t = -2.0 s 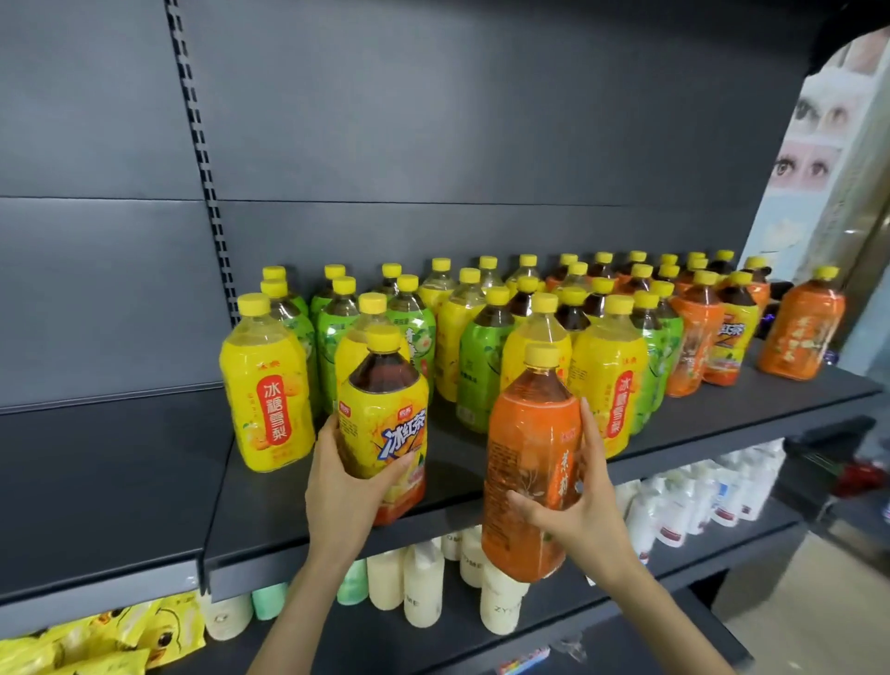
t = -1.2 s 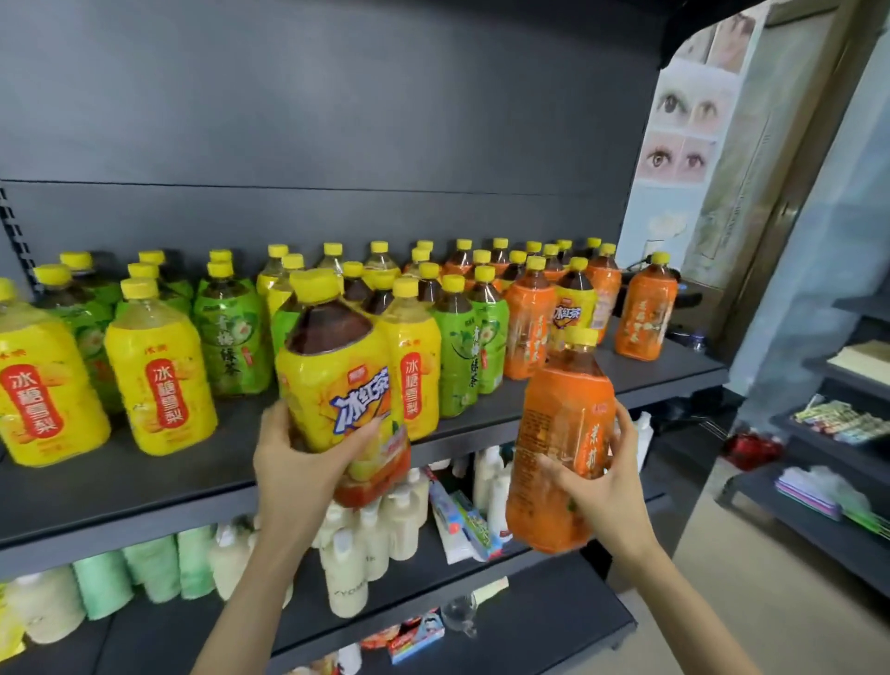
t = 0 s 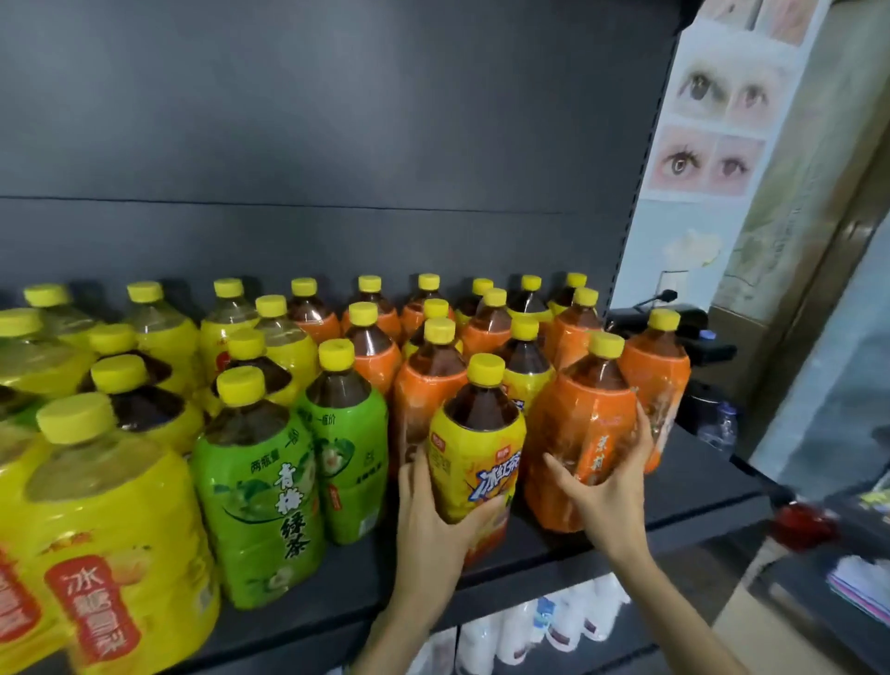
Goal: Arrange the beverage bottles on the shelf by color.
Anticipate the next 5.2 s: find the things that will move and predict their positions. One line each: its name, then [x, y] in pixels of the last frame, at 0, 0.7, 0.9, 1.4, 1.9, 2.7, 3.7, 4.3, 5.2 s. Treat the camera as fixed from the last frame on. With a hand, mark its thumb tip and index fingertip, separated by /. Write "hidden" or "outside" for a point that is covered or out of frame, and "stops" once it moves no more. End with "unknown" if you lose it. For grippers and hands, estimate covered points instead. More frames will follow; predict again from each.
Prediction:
green tea bottle: [259, 494] [259, 494] [259, 494] [275, 491] [287, 497] [315, 500] outside outside hidden
green tea bottle: [343, 445] [343, 445] [343, 445] [343, 445] [361, 463] [366, 457] [355, 606] outside hidden
left hand: [506, 496]/[432, 432] [405, 571]/[376, 512] [299, 547]/[277, 482] [300, 414]/[224, 335] [308, 505]/[254, 366] [341, 547]/[261, 446] outside outside unknown
right hand: [540, 455]/[634, 393] [534, 539]/[560, 476] [445, 571]/[454, 493] [327, 418]/[357, 339] [337, 439]/[379, 361] [345, 443]/[383, 377] [325, 595]/[403, 498] outside outside

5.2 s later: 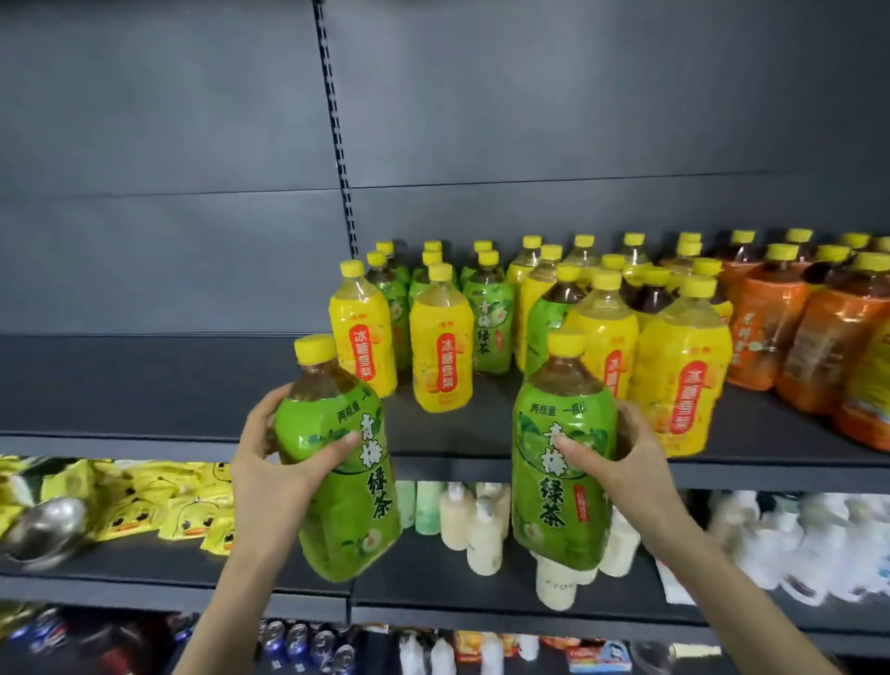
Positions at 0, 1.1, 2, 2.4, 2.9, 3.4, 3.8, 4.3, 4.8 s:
green tea bottle: [337, 462] [260, 352] [248, 367] [263, 372] [273, 372] [294, 371] [351, 372] [417, 367] [398, 364]
green tea bottle: [563, 452] [317, 329] [273, 312] [273, 312] [273, 312] [273, 312] [273, 312] [322, 340] [353, 325]
yellow pear drink bottle: [362, 330] [362, 330] [346, 309] [389, 324] [434, 339] [384, 289] stops
left hand: [361, 444]/[307, 384] [267, 341]/[237, 306] [259, 365]/[236, 317] [276, 370]/[253, 320] [284, 368]/[260, 318] [298, 365]/[285, 314] [348, 371]/[343, 311] [359, 362]/[327, 296] [384, 336]/[346, 284]
right hand: [553, 447]/[584, 403] [324, 370]/[363, 320] [348, 279]/[350, 267] [379, 274]/[383, 261] [443, 283]/[441, 268] [302, 364]/[326, 308] [342, 399]/[378, 319] [395, 388]/[438, 320] [383, 385]/[421, 315]

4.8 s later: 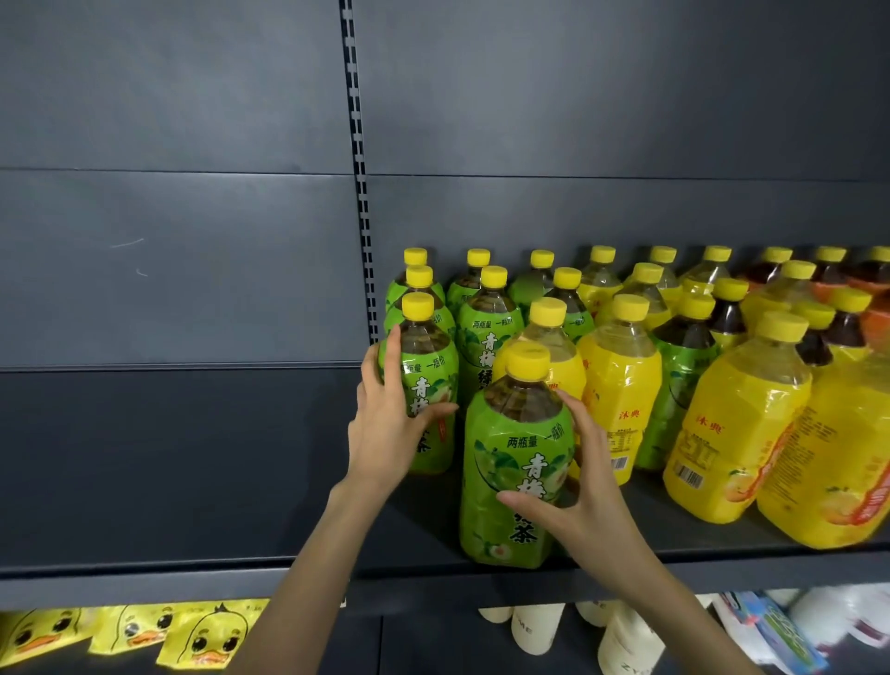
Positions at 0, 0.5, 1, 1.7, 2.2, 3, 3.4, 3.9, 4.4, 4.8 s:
green tea bottle: [516, 459] [508, 456] [473, 462] [415, 449] [493, 434] [508, 412] [502, 402] [500, 380] [513, 380] [513, 380]
green tea bottle: [420, 387] [414, 385] [414, 385] [414, 385] [414, 385] [414, 385] [420, 382] [423, 378] [439, 343] [439, 343]
yellow pear drink bottle: [547, 362] [547, 362] [547, 362] [543, 422] [611, 453] [672, 451] stops
left hand: [461, 400]/[393, 320] [490, 465]/[415, 367] [491, 492]/[436, 400] [433, 476]/[377, 380] [506, 456]/[450, 362] [444, 399]/[393, 338] [439, 414]/[372, 351] [441, 411]/[381, 363] [470, 445]/[421, 392] [676, 503]/[626, 404]
right hand: [502, 498]/[564, 391] [496, 496]/[554, 384] [540, 387]/[554, 344] [509, 407]/[583, 321] [576, 447]/[665, 346] [631, 430]/[696, 369] [464, 436]/[545, 358] [492, 419]/[521, 339] [531, 470]/[521, 423] [669, 465]/[751, 401]

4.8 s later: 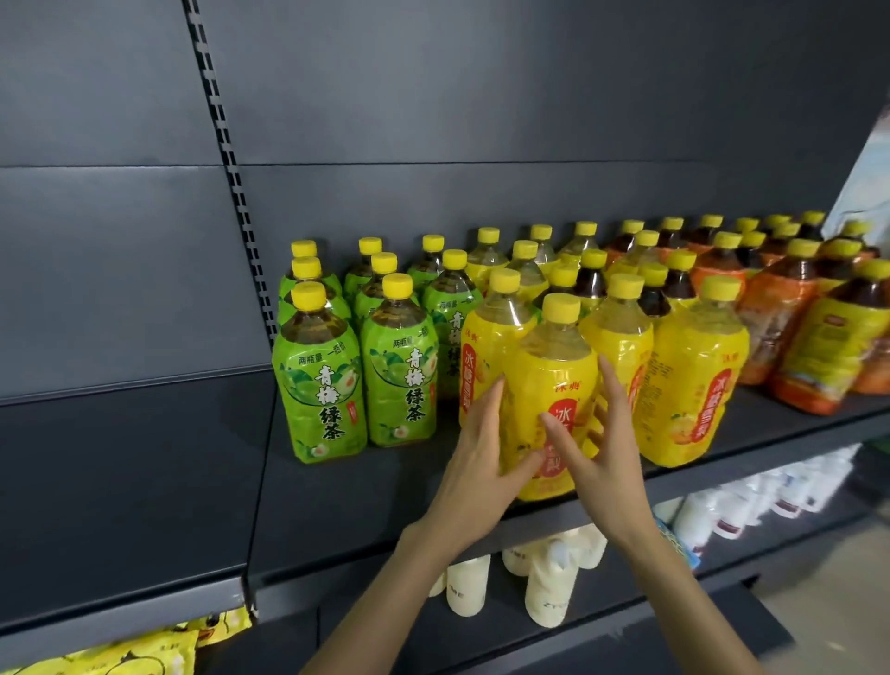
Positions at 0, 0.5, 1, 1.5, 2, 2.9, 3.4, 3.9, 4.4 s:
yellow pear drink bottle: [549, 401] [480, 410] [365, 425] [310, 422] [304, 426] stops
yellow pear drink bottle: [494, 345] [494, 345] [493, 362] [484, 382] [436, 421] [436, 413] stops
green tea bottle: [526, 306] [526, 306] [526, 306] [526, 306] [526, 306] [541, 342] [518, 351] [491, 349] [475, 341]
left hand: [553, 448]/[507, 368] [509, 454]/[438, 372] [397, 462]/[318, 385] [332, 463]/[265, 385] [449, 390]/[399, 319] [458, 386]/[406, 322] [461, 389]/[408, 325] [481, 426]/[409, 333] [475, 425]/[409, 334]
right hand: [543, 416]/[601, 351] [499, 433]/[518, 362] [474, 346]/[518, 292] [484, 381]/[501, 309] [449, 430]/[447, 342] [552, 280]/[548, 243] [520, 289]/[515, 266] [485, 341]/[504, 287] [462, 367]/[492, 301]

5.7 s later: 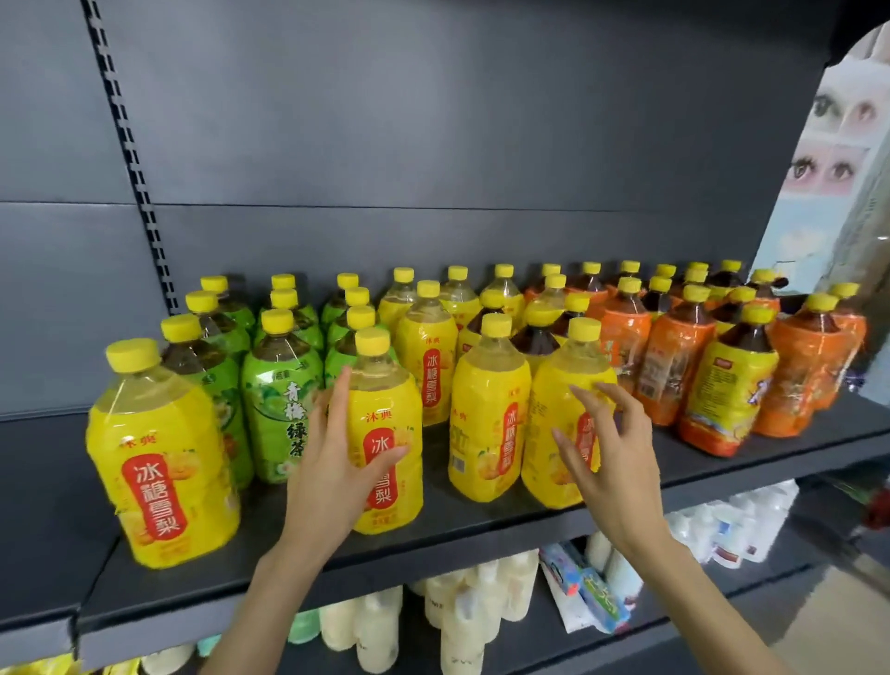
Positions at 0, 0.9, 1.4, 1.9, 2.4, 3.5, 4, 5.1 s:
yellow pear drink bottle: [380, 434] [421, 414] [416, 405] stops
yellow pear drink bottle: [488, 412] [488, 412] [488, 412] [497, 407] [493, 403] [489, 402] [492, 400] [504, 392]
yellow pear drink bottle: [567, 418] [624, 391] [632, 375] stops
iced tea bottle with yellow label: [535, 348] [535, 348] [535, 348] [547, 379] [564, 389] [704, 415] [693, 388] [697, 379]
left hand: [412, 440]/[340, 357] [451, 427]/[392, 355] [498, 388]/[444, 320] [533, 379]/[504, 301] [527, 379]/[500, 300] [517, 380]/[491, 301] [517, 382]/[489, 304] [526, 382]/[502, 299]
right hand: [556, 430]/[573, 384] [593, 398]/[629, 334] [564, 362]/[578, 313] [525, 363]/[544, 295] [555, 381]/[572, 305] [707, 405]/[732, 353] [678, 378]/[728, 331] [501, 339]/[507, 296]

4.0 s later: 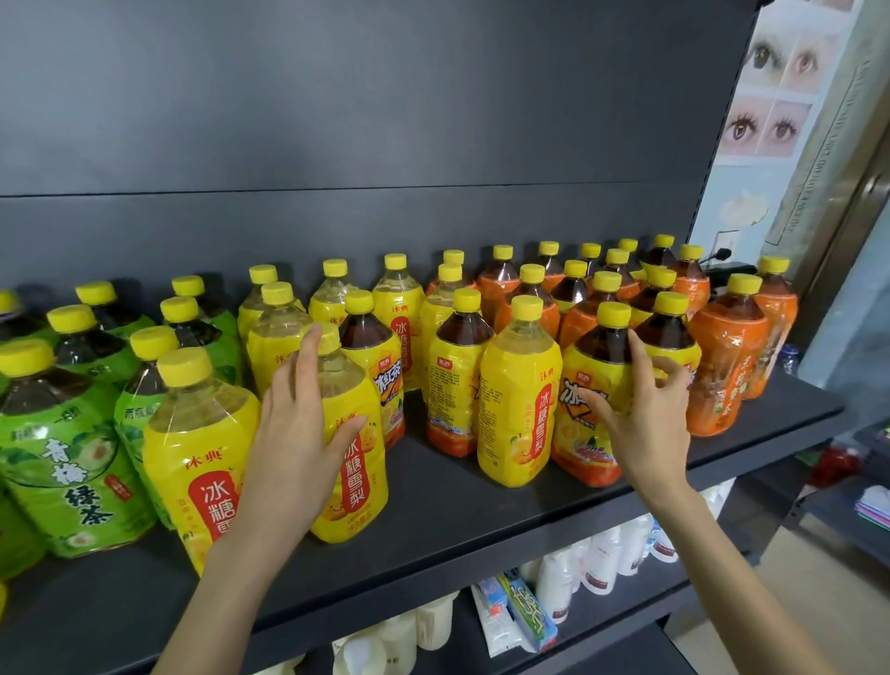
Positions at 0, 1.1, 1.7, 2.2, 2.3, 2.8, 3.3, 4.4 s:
yellow pear drink bottle: [339, 437] [338, 433] [339, 431] [335, 434] [335, 434] [333, 439] [357, 412] [325, 375]
iced tea bottle with yellow label: [373, 366] [373, 366] [377, 373] [379, 382] [379, 383] [412, 412] [442, 437] [346, 521]
left hand: [366, 415]/[313, 319] [371, 416]/[319, 315] [368, 415]/[318, 317] [369, 414]/[314, 316] [369, 414]/[314, 317] [367, 413]/[310, 316] [375, 393]/[342, 296] [385, 554]/[305, 442]
right hand: [579, 388]/[635, 329] [363, 354]/[371, 299] [355, 354]/[377, 314] [374, 390]/[402, 334] [366, 390]/[399, 332] [397, 410]/[442, 351] [435, 435]/[473, 366] [371, 511]/[364, 405]

